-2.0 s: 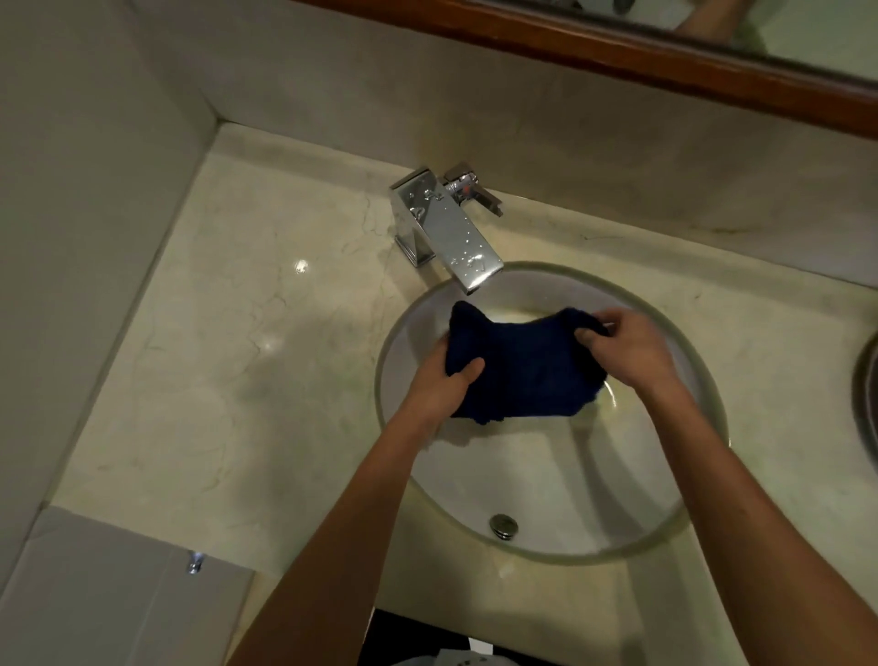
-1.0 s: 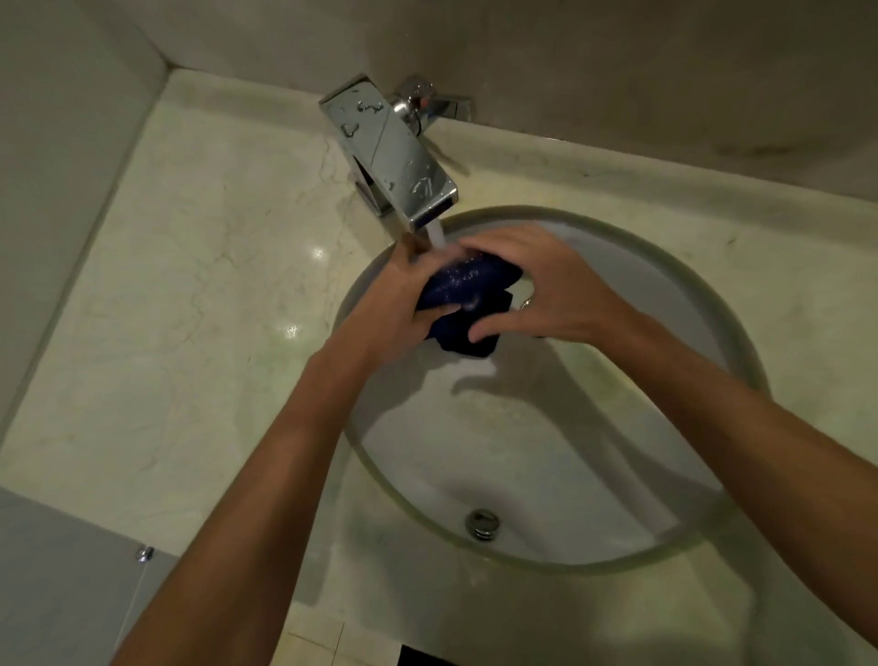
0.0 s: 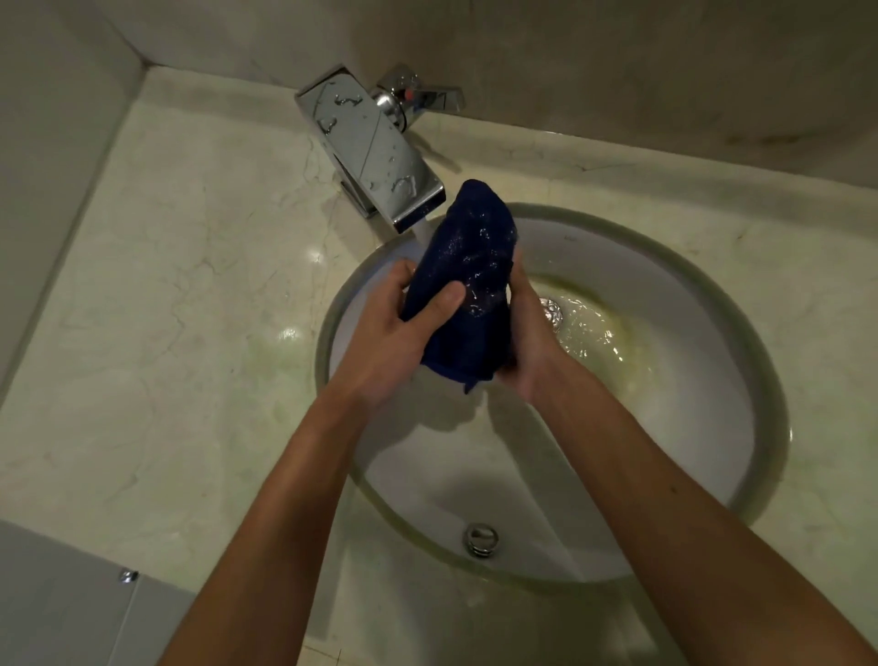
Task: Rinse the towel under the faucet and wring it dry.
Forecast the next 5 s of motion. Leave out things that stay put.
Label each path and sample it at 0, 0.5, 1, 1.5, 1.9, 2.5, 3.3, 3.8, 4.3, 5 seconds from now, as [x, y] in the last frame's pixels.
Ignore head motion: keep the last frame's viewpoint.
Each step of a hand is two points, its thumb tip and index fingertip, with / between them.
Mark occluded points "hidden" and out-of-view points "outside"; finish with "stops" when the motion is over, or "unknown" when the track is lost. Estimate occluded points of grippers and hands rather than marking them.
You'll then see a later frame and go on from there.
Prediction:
dark blue towel: [468, 282] [460, 303] [495, 310] [457, 298] [463, 304] [475, 322] [458, 307] [535, 280] [568, 278] [565, 297]
left hand: [457, 288]/[445, 278] [410, 291]/[424, 282] [450, 316]/[446, 279] [442, 296]/[447, 275] [447, 299]/[447, 304] [470, 294]/[469, 285] [441, 282]/[450, 267] [457, 256]/[466, 265] [489, 323]/[498, 300] [503, 276]/[511, 270]
right hand: [510, 244]/[451, 280] [526, 287]/[497, 292] [528, 278]/[513, 271] [513, 261]/[472, 283] [477, 275]/[458, 276] [476, 302]/[477, 286] [455, 169]/[453, 104] [529, 258]/[539, 270] [600, 235]/[598, 221] [631, 259]/[589, 254]

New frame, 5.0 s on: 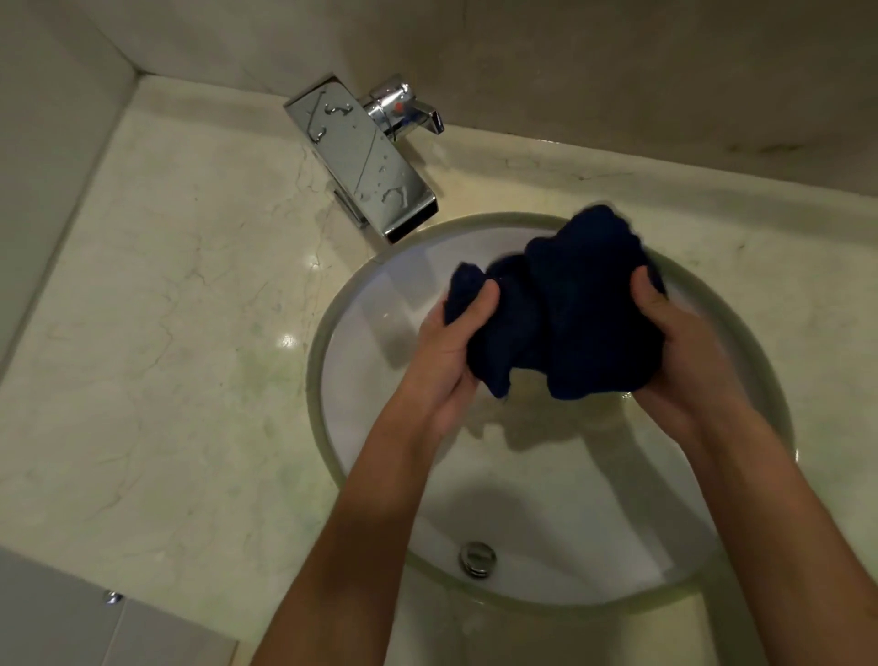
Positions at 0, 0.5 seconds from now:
dark blue towel: [562, 309] [542, 326]
left hand: [499, 287]/[507, 281] [611, 307]/[610, 199]
right hand: [630, 270]/[586, 264] [506, 309]/[467, 320]

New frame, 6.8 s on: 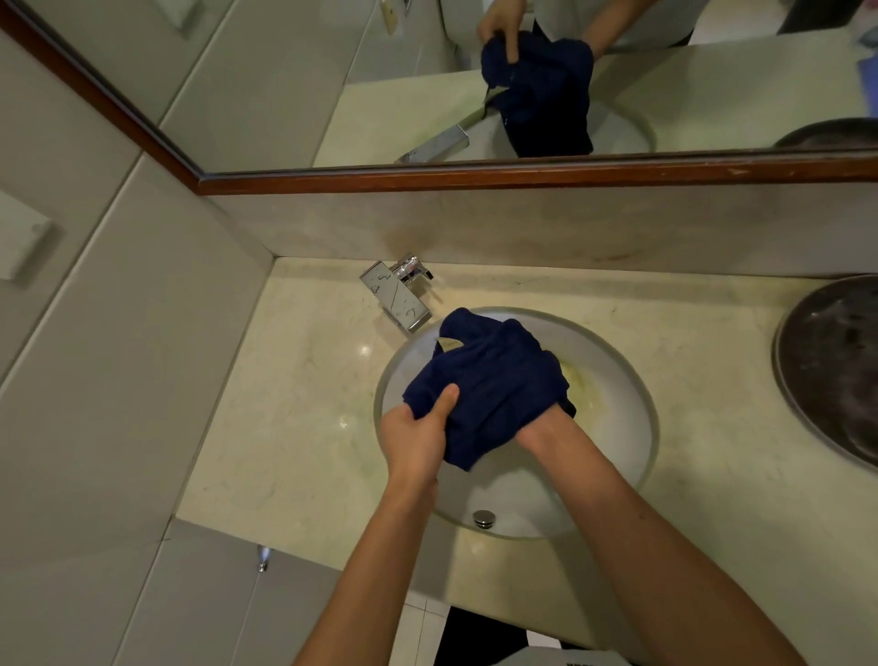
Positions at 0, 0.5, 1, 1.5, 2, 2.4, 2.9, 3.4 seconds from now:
dark blue towel: [491, 384] [442, 379] [462, 400] [461, 385] [473, 376] [453, 385] [475, 423] [515, 416]
left hand: [455, 388]/[453, 390] [427, 336]/[428, 351] [397, 398]/[405, 384] [454, 364]/[465, 359] [437, 367]/[446, 354] [445, 358]/[454, 351] [429, 364]/[434, 393] [497, 383]/[498, 362]
right hand: [510, 388]/[500, 371] [531, 374]/[496, 378] [525, 341]/[518, 345] [479, 398]/[460, 351] [500, 353]/[493, 357] [474, 427]/[488, 321] [487, 437]/[483, 437] [488, 413]/[456, 429]

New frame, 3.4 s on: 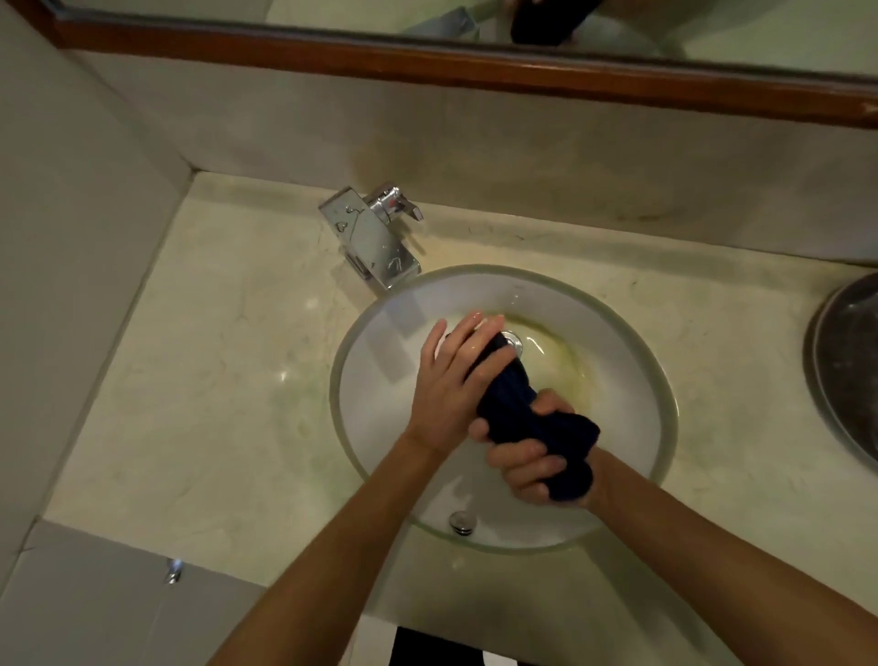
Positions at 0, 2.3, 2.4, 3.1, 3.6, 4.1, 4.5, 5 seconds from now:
dark blue towel: [532, 417] [509, 383] [505, 387] [529, 378] [513, 395] [489, 401] [486, 400] [520, 347]
left hand: [507, 369]/[510, 342] [471, 286]/[491, 294] [482, 295]/[492, 319] [486, 289]/[524, 288] [536, 332]/[535, 343] [496, 355]/[493, 353] [494, 354]/[489, 353] [523, 330]/[522, 341]

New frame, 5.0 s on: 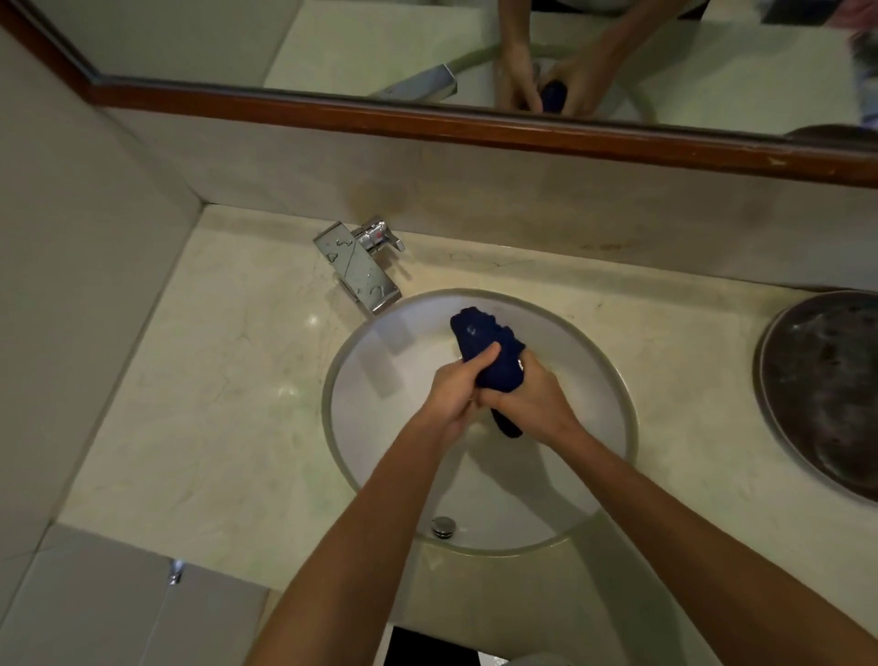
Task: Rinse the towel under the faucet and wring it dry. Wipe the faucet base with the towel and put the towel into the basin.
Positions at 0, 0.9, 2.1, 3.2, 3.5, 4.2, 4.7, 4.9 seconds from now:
dark blue towel: [494, 364] [524, 362] [468, 375] [303, 327] [310, 289] [417, 273] [420, 234] [420, 232]
left hand: [495, 349]/[497, 359] [492, 378]/[444, 338] [439, 384]/[410, 357] [273, 315]/[273, 302] [292, 264]/[279, 267] [392, 290]/[376, 298] [407, 233]/[394, 245] [404, 241]/[405, 253]
right hand: [478, 393]/[494, 361] [535, 357]/[528, 336] [470, 360]/[468, 323] [321, 322]/[335, 323] [316, 289]/[340, 294] [414, 273]/[429, 277] [419, 218]/[433, 235] [422, 222]/[436, 235]

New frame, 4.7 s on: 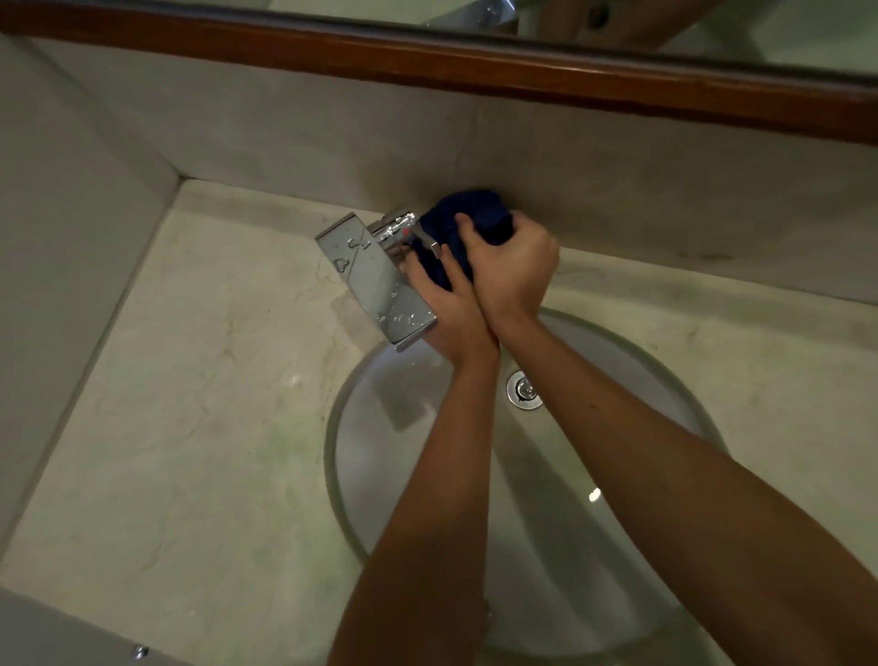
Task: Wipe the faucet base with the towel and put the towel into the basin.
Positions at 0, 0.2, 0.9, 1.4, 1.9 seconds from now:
dark blue towel: [458, 231] [455, 226] [708, 297] [473, 267] [656, 431]
left hand: [444, 231]/[421, 243] [434, 238]/[434, 252] [668, 279]/[645, 284] [446, 270]/[426, 276] [594, 407]/[588, 392]
right hand: [459, 210]/[475, 233] [460, 214]/[477, 230] [719, 283]/[737, 308] [489, 251]/[508, 266] [712, 414]/[708, 412]

